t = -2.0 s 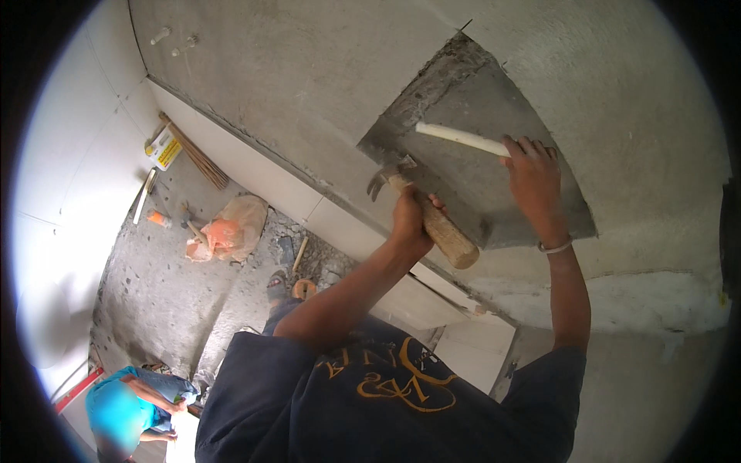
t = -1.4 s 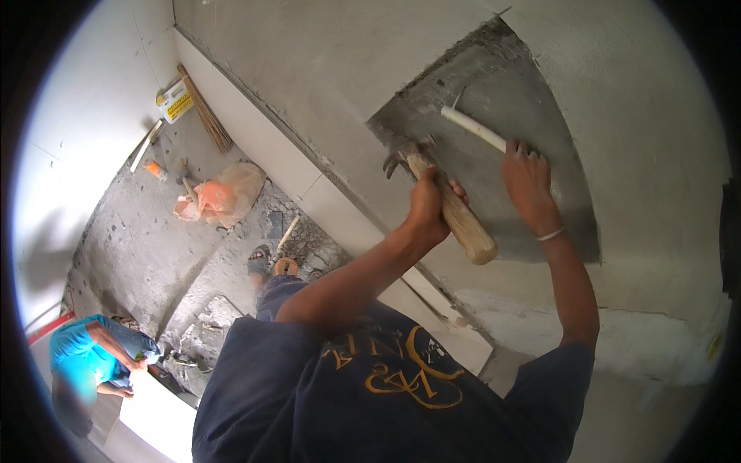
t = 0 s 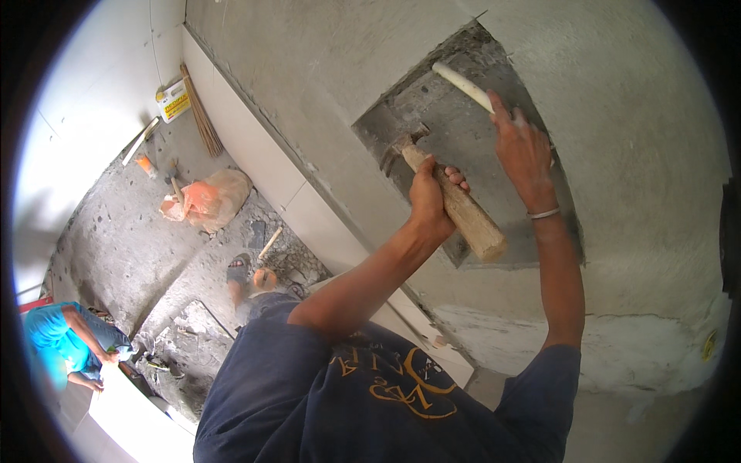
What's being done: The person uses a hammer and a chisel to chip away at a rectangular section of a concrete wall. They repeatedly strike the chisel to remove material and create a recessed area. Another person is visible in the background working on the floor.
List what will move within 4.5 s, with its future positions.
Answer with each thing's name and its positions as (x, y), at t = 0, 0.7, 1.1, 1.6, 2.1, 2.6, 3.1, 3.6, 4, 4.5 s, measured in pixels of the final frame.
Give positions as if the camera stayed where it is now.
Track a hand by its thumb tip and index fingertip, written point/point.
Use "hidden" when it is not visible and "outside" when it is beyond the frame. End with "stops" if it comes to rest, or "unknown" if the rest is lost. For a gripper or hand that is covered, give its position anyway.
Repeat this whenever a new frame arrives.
claw hammer with wooden handle: (440, 188) (445, 185) (455, 160) (461, 142) (449, 162) (452, 148) (466, 136) (448, 161) (400, 197) (360, 161)
white pipe chisel with nail tip: (484, 101) (486, 106) (485, 107) (490, 101) (488, 104) (490, 103) (488, 95) (491, 104) (461, 111) (438, 97)
left hand: (431, 156)/(440, 167) (436, 154)/(445, 167) (430, 134)/(451, 142) (447, 108)/(469, 125) (429, 133)/(452, 145) (434, 117)/(455, 127) (447, 106)/(470, 121) (438, 124)/(456, 144) (416, 222)/(407, 220) (383, 183)/(376, 182)
right hand: (497, 120)/(497, 96) (500, 125)/(496, 97) (496, 126)/(494, 98) (500, 120)/(496, 92) (497, 125)/(496, 97) (495, 123)/(495, 92) (492, 118)/(495, 87) (497, 124)/(500, 100) (465, 128)/(471, 106) (435, 113)/(444, 94)

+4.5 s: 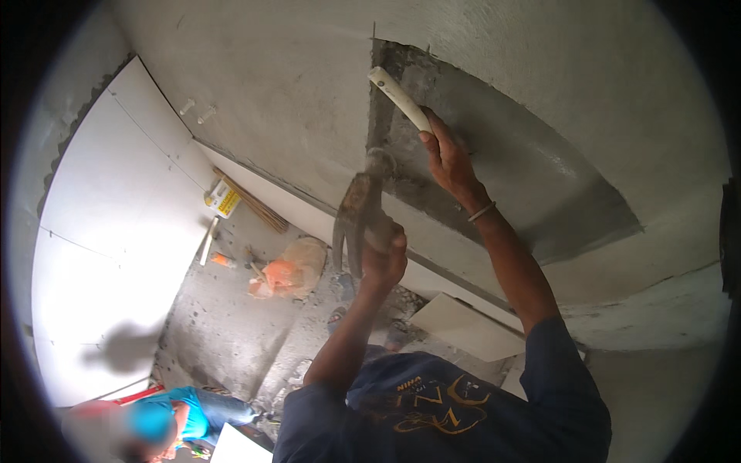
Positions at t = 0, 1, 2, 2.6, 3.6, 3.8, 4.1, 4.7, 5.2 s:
claw hammer with wooden handle: (370, 220) (363, 130) (370, 124) (317, 204) (353, 330) (346, 340) (319, 358) (295, 252) (371, 204)
white pipe chisel with nail tip: (418, 118) (422, 116) (422, 114) (423, 113) (433, 215) (420, 207) (401, 209) (399, 131) (444, 89)
left hand: (398, 232)/(395, 230) (386, 154)/(364, 140) (392, 149)/(380, 137) (364, 177)/(360, 158) (365, 354)/(361, 347) (353, 367)/(351, 365) (350, 349)/(346, 350) (323, 266)/(330, 262) (414, 218)/(415, 213)
right hand: (424, 135)/(423, 111) (423, 130)/(423, 106) (424, 127)/(427, 106) (424, 128)/(427, 109) (432, 229)/(435, 214) (419, 223)/(421, 206) (402, 222)/(403, 209) (420, 157)/(424, 131) (472, 116)/(461, 88)

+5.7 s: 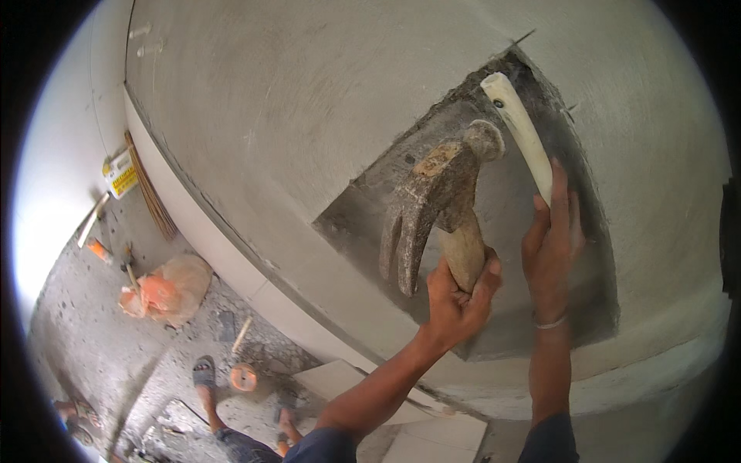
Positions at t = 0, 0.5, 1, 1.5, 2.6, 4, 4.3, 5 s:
claw hammer with wooden handle: (449, 220) (480, 172) (465, 211) (422, 251) (429, 244) (467, 211) (461, 197) (368, 335)
white pipe chisel with nail tip: (535, 156) (543, 143) (542, 143) (519, 165) (526, 127) (519, 131) (515, 126) (516, 137)
left hand: (492, 265)/(480, 248) (505, 233)/(501, 203) (509, 245)/(492, 214) (451, 304)/(454, 263) (486, 273)/(486, 250) (490, 239)/(481, 240) (485, 232)/(475, 226) (374, 347)/(389, 347)
right hand: (540, 193)/(555, 158) (546, 187)/(559, 148) (545, 188)/(560, 150) (526, 202)/(535, 166) (533, 170)/(544, 134) (525, 168)/(533, 132) (523, 167)/(533, 129) (511, 161)/(518, 164)

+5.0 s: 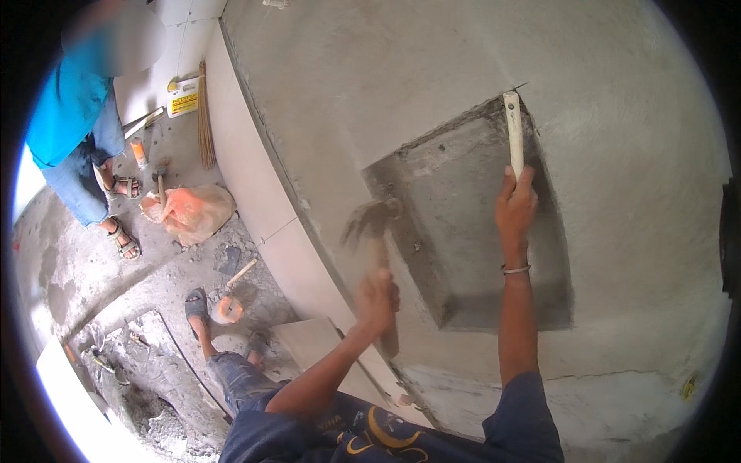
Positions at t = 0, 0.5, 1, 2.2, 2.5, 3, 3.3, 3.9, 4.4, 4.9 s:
claw hammer with wooden handle: (380, 260) (311, 296) (478, 164) (396, 247) (327, 331) (256, 355) (266, 360) (322, 253) (342, 235) (360, 228)
white pipe chisel with nail tip: (516, 156) (517, 158) (515, 147) (516, 155) (504, 123) (367, 349) (355, 358) (472, 172) (465, 156) (478, 155)
left hand: (383, 267)/(390, 279) (317, 294)/(327, 307) (479, 202)/(458, 189) (404, 256)/(401, 257) (331, 321)/(333, 334) (255, 329)/(260, 340) (274, 346)/(273, 351) (329, 283)/(323, 263) (355, 257)/(349, 250) (372, 267)/(367, 245)
right hand: (509, 170)/(515, 175) (514, 166)/(509, 174) (512, 161)/(513, 167) (510, 164)/(519, 166) (492, 130)/(500, 138) (360, 338)/(353, 330) (354, 382)/(348, 372) (461, 195)/(483, 177) (454, 174)/(480, 156) (466, 176)/(490, 160)

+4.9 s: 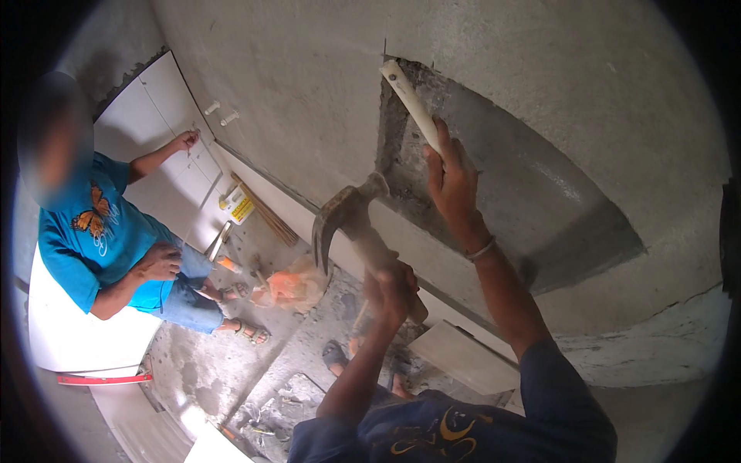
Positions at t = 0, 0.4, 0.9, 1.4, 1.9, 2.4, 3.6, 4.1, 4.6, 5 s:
claw hammer with wooden handle: (368, 245) (342, 207) (316, 180) (315, 159) (341, 129) (342, 142) (349, 134) (353, 70) (328, 82) (331, 101)
white pipe chisel with nail tip: (425, 124) (423, 114) (427, 94) (424, 83) (431, 88) (440, 95) (442, 102) (434, 94) (428, 94) (411, 91)
left hand: (380, 273)/(392, 252) (369, 236)/(375, 201) (374, 198)/(368, 172) (380, 165)/(364, 158) (361, 170)/(349, 172) (361, 179)/(348, 176) (363, 160)/(343, 154) (361, 90)/(341, 84) (351, 98)/(337, 109) (362, 108)/(344, 118)
right hand: (431, 148)/(439, 119) (432, 144)/(442, 112) (443, 129)/(450, 91) (443, 116)/(449, 74) (449, 117)/(452, 75) (452, 127)/(455, 86) (451, 122)/(452, 92) (442, 108)/(440, 88) (433, 109)/(428, 88) (422, 104)/(419, 83)

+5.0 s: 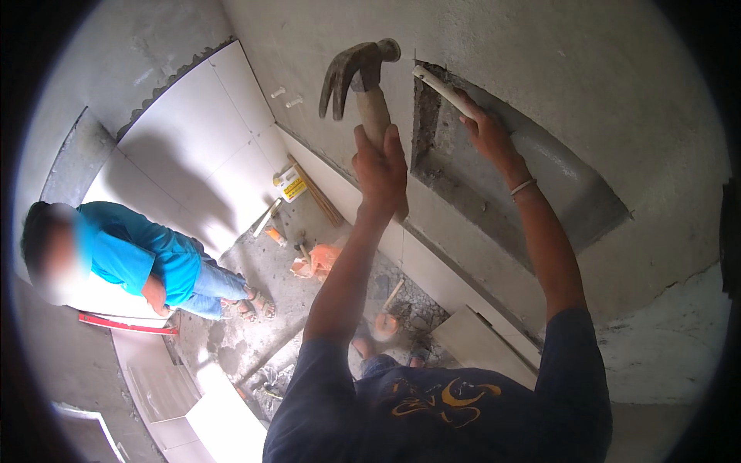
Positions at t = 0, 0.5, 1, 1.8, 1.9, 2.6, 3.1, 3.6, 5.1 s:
claw hammer with wooden handle: (373, 116) (364, 136) (365, 291) (318, 282) (316, 284) (320, 290) (330, 258) (277, 86) (503, 162)
white pipe chisel with nail tip: (457, 102) (455, 96) (463, 108) (454, 126) (450, 123) (391, 270) (431, 223) (444, 166) (424, 122)
left hand: (401, 126)/(385, 131) (373, 132)/(373, 147) (373, 288)/(373, 292) (324, 274)/(325, 283) (323, 276)/(325, 284) (326, 280)/(327, 284) (335, 256)/(335, 258) (271, 101)/(280, 83) (452, 130)/(508, 150)
right hand: (467, 117)/(466, 94) (459, 111)/(464, 94) (431, 92)/(449, 94) (444, 103)/(455, 109) (443, 113)/(451, 119) (380, 287)/(380, 283) (420, 249)/(425, 234) (420, 179)/(445, 167) (392, 132)/(430, 133)

